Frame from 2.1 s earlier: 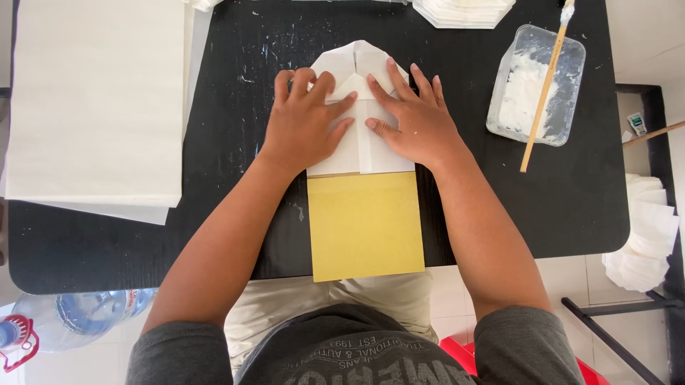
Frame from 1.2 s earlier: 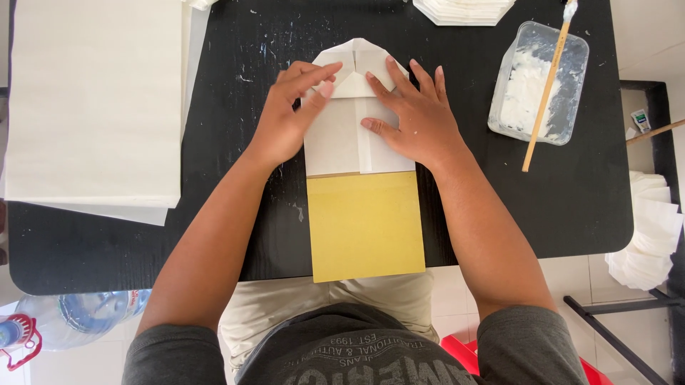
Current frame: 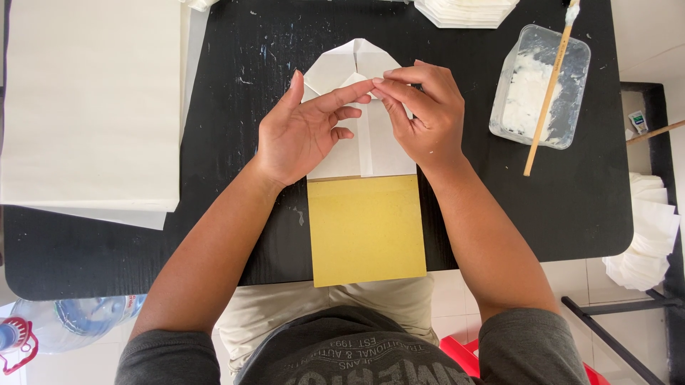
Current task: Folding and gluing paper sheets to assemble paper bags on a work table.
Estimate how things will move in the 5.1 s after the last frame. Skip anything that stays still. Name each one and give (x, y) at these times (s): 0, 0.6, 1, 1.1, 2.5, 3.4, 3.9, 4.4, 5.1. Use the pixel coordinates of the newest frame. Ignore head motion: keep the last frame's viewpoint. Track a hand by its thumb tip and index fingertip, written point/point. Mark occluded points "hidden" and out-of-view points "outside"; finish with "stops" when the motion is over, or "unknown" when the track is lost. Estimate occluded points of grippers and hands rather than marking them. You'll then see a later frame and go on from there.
left hand: (295, 74)/(369, 85) (304, 80)/(374, 89) (300, 77)/(376, 85) (298, 77)/(375, 85) (298, 80)/(383, 90) (293, 78)/(380, 85) stops
right hand: (379, 83)/(377, 83) (388, 86)/(383, 93) (391, 87)/(385, 94) (390, 86)/(385, 94) (393, 85)/(385, 100) (397, 79)/(397, 85) (389, 81)/(388, 84) (393, 87)/(392, 94) (390, 86)/(392, 91)

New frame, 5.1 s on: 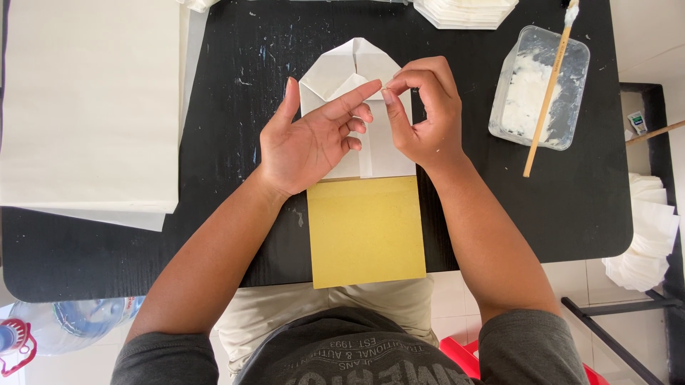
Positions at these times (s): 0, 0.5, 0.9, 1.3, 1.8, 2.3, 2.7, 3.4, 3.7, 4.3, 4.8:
left hand: (290, 80)/(377, 87) (292, 82)/(378, 87) (292, 82)/(379, 90) (292, 82)/(375, 86) (294, 82)/(378, 88) (302, 83)/(379, 90) (300, 85)/(376, 91) (292, 80)/(365, 80) (300, 84)/(373, 87) (312, 89)/(379, 95) (299, 83)/(369, 83)
right hand: (389, 87)/(391, 92) (387, 88)/(389, 94) (390, 92)/(393, 97) (389, 94)/(392, 98) (387, 90)/(388, 91) (391, 91)/(390, 95) (390, 96)/(391, 98) (388, 93)/(388, 98) (381, 94)/(385, 92) (387, 95)/(388, 99) (384, 101)/(385, 101)

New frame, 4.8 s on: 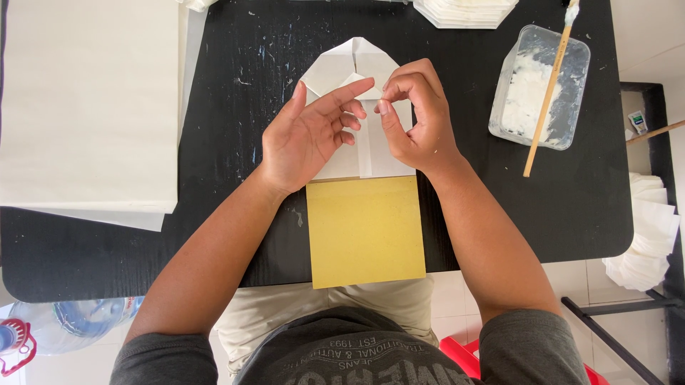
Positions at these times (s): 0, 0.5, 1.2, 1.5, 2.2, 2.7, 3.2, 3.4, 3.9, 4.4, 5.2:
left hand: (298, 83)/(369, 83) (360, 115)/(352, 82) (326, 86)/(305, 57) (322, 81)/(303, 52) (355, 112)/(343, 82) (351, 146)/(350, 84) (351, 167)/(359, 91) (351, 164)/(359, 92) (354, 150)/(351, 86) (355, 153)/(353, 89) (317, 100)/(317, 63)
right hand: (384, 100)/(385, 101) (375, 107)/(364, 105) (366, 114)/(353, 82) (372, 102)/(362, 77) (364, 104)/(359, 106) (359, 125)/(359, 124) (352, 147)/(346, 153) (354, 148)/(348, 151) (362, 139)/(352, 143) (361, 140)/(356, 146) (335, 232)/(295, 272)

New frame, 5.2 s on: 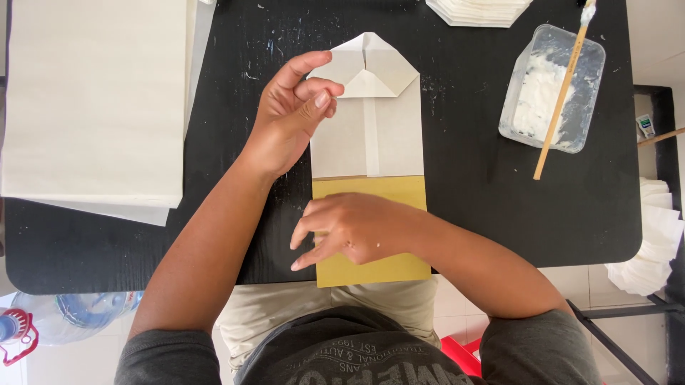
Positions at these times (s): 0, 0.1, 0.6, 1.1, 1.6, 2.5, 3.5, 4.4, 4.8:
wooden glue brush: (564, 89) (564, 89) (564, 89) (564, 89) (564, 89) (564, 89) (563, 91) (677, 59) outside
left hand: (325, 97)/(327, 59) (326, 103)/(330, 64) (358, 135)/(337, 134) (357, 156)/(342, 166) (354, 131)/(353, 142) (350, 114)/(361, 100) (356, 120)/(363, 110) stops
right hand: (340, 232)/(299, 271) (327, 228)/(296, 259) (374, 141)/(359, 144) (369, 158)/(368, 152) (368, 139)/(370, 146) (472, 276)/(468, 278) (581, 99)/(570, 68) (649, 59)/(619, 66) (652, 68)/(626, 57)

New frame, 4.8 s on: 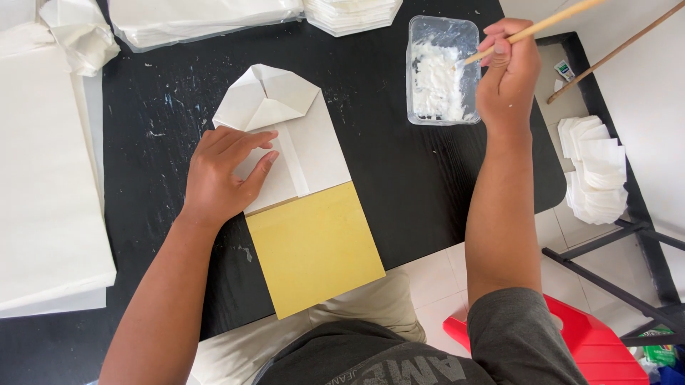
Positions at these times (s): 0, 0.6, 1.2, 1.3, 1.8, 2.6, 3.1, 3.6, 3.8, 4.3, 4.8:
white paper bag with yellow card insert: (295, 187) (295, 187) (295, 187) (295, 187) (295, 187) (305, 221) (305, 210) stops
wooden glue brush: (532, 30) (535, 33) (544, 33) (547, 32) (564, 31) (565, 39) (544, 39) (462, 43) (377, 43) (342, 76) (335, 72)
left hand: (272, 153)/(274, 136) (272, 153)/(275, 137) (272, 154)/(275, 138) (273, 155)/(274, 137) (260, 145)/(230, 96) (304, 178)/(298, 131) (321, 149)/(300, 103) (323, 150)/(316, 108) (325, 154)/(313, 107) stops
right hand: (506, 38)/(486, 33) (502, 42)/(483, 33) (510, 41)/(491, 30) (510, 41)/(491, 31) (536, 33)/(519, 21) (539, 31)/(541, 19) (528, 25)/(537, 15) (445, 32)/(468, 9) (312, 55)/(332, 31) (279, 92)/(285, 71) (275, 92)/(282, 72)

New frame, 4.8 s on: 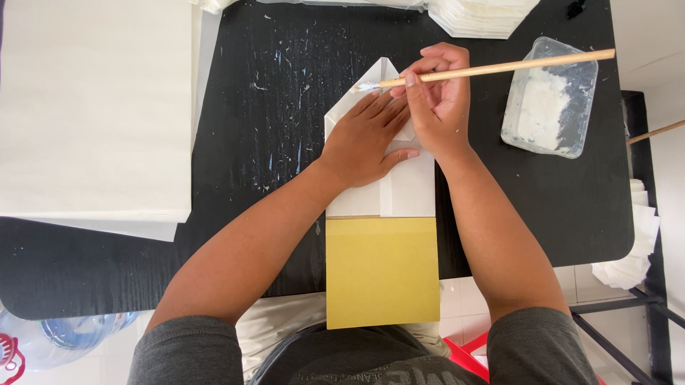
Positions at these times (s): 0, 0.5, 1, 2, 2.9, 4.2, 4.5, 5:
wooden glue brush: (487, 70) (488, 70) (487, 70) (501, 62) (504, 70) (493, 89) (500, 76) (503, 52)
right hand: (406, 75)/(421, 56) (410, 73)/(425, 57) (411, 72)/(426, 57) (427, 60)/(442, 47) (432, 60)/(445, 49) (424, 70)/(434, 59) (420, 73)/(433, 61) (430, 50)/(443, 51)

